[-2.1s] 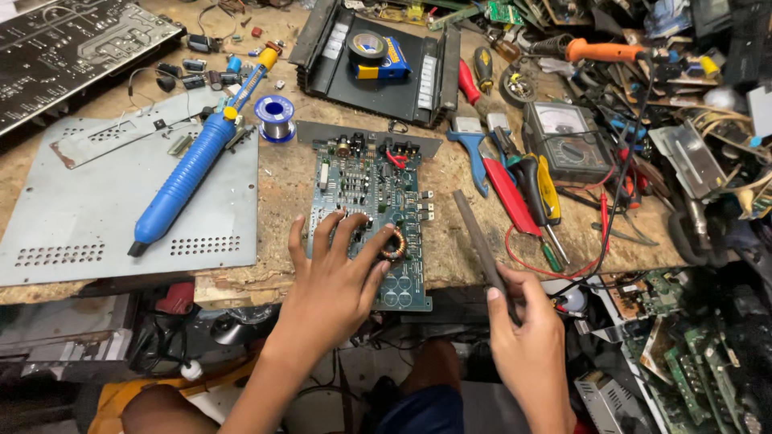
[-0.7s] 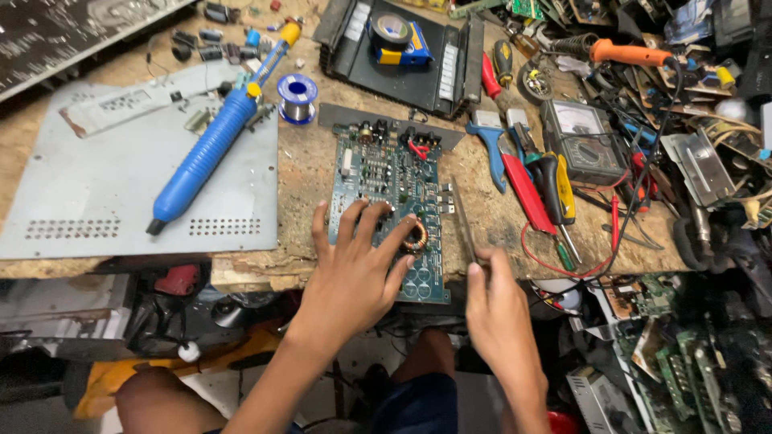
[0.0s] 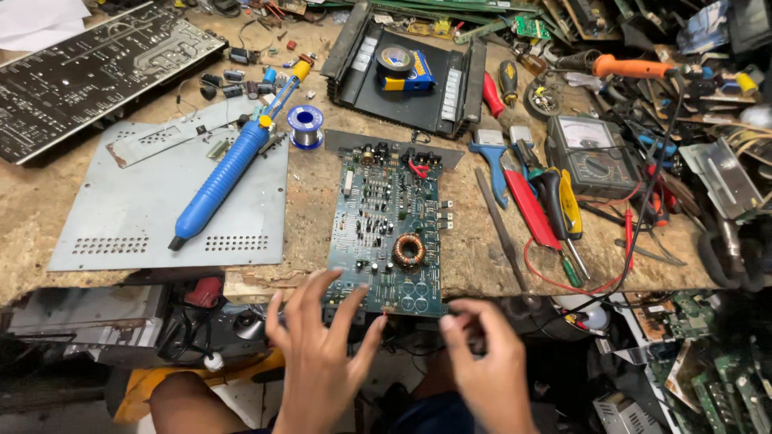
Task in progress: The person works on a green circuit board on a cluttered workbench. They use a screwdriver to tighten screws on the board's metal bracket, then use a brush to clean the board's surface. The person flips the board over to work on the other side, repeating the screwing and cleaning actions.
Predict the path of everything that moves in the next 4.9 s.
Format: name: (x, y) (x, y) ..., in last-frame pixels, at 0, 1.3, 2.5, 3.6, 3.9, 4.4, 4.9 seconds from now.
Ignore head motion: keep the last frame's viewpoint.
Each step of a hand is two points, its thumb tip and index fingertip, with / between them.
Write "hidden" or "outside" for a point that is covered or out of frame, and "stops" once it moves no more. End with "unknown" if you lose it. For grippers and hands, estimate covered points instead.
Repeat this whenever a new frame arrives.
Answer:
green circuit board with black metal bracket: (388, 227) (407, 238) (446, 192) (407, 156) (442, 179) (481, 209) (476, 221)
left hand: (384, 323)/(365, 291) (439, 349)/(403, 321) (348, 258)/(313, 201) (363, 236)/(332, 160) (414, 240)/(381, 153) (441, 277)/(410, 154) (425, 269)/(384, 205)
right hand: (447, 322)/(451, 310) (501, 319)/(505, 285) (562, 186)/(567, 192) (495, 219)/(502, 200) (516, 237)/(540, 185) (527, 241)/(515, 213) (546, 253)/(616, 183)

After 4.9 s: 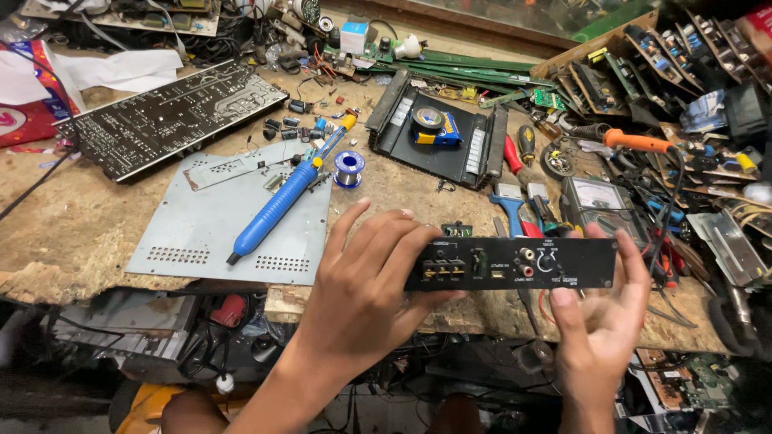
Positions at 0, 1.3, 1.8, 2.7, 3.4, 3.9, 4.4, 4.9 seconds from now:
green circuit board with black metal bracket: (501, 259) (472, 238) (459, 239) (459, 226) (459, 224) (455, 220) (412, 202) (409, 203)
left hand: (464, 290)/(435, 236) (450, 270)/(434, 227) (444, 279)/(429, 247) (443, 256)/(401, 210) (452, 259)/(409, 211) (455, 252)/(414, 213) (427, 249)/(403, 225) (400, 257)/(390, 232)
right hand: (561, 289)/(620, 236) (541, 254)/(572, 220) (521, 286)/(544, 295) (557, 255)/(548, 244) (537, 264)/(543, 217) (528, 266)/(535, 255) (525, 246)/(525, 228) (553, 185)/(566, 170)

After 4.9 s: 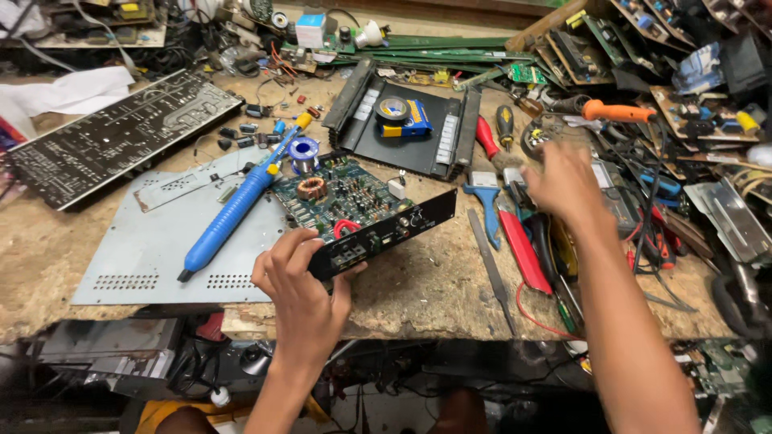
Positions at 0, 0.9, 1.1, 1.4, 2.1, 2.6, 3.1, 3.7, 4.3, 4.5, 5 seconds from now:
green circuit board with black metal bracket: (359, 207) (355, 205) (355, 207) (353, 203) (354, 227) stops
black and yellow screwdriver: (505, 128) (493, 121) (498, 93) (553, 13) (659, 288) (525, 157) (505, 156) stops
yellow-handled pliers: (562, 244) (562, 244) (562, 244) (562, 244) (562, 244) (562, 244) (551, 222) (570, 199) (583, 215) stops
left hand: (343, 270)/(318, 247) (332, 284)/(329, 241) (333, 283)/(331, 244) (348, 281)/(338, 241) (381, 320)/(360, 285) (367, 313)/(348, 280) (366, 309)/(346, 271) (366, 309)/(353, 277) (370, 312)/(361, 293) (369, 310)/(360, 293) (370, 313)/(355, 292)
right hand: (519, 173)/(535, 154) (505, 155)/(511, 156) (500, 128)/(506, 141) (523, 87)/(536, 73) (551, 266)/(555, 259) (566, 184)/(568, 179) (532, 225)/(550, 216) (598, 205)/(600, 194) (648, 291)/(637, 286) (619, 280)/(631, 289) (671, 265)/(675, 257)

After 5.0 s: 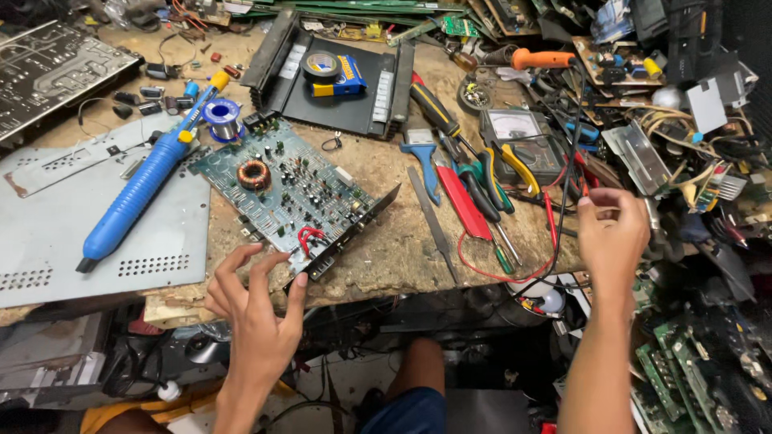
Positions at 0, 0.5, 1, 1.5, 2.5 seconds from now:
left hand: (305, 279)/(288, 260) (420, 258)/(409, 236) (502, 236)/(485, 204) (508, 222)/(486, 194) (443, 226)/(425, 198)
right hand: (589, 203)/(592, 195) (494, 227)/(494, 225) (602, 199)/(603, 203) (597, 189)/(600, 183) (441, 104)/(423, 68)

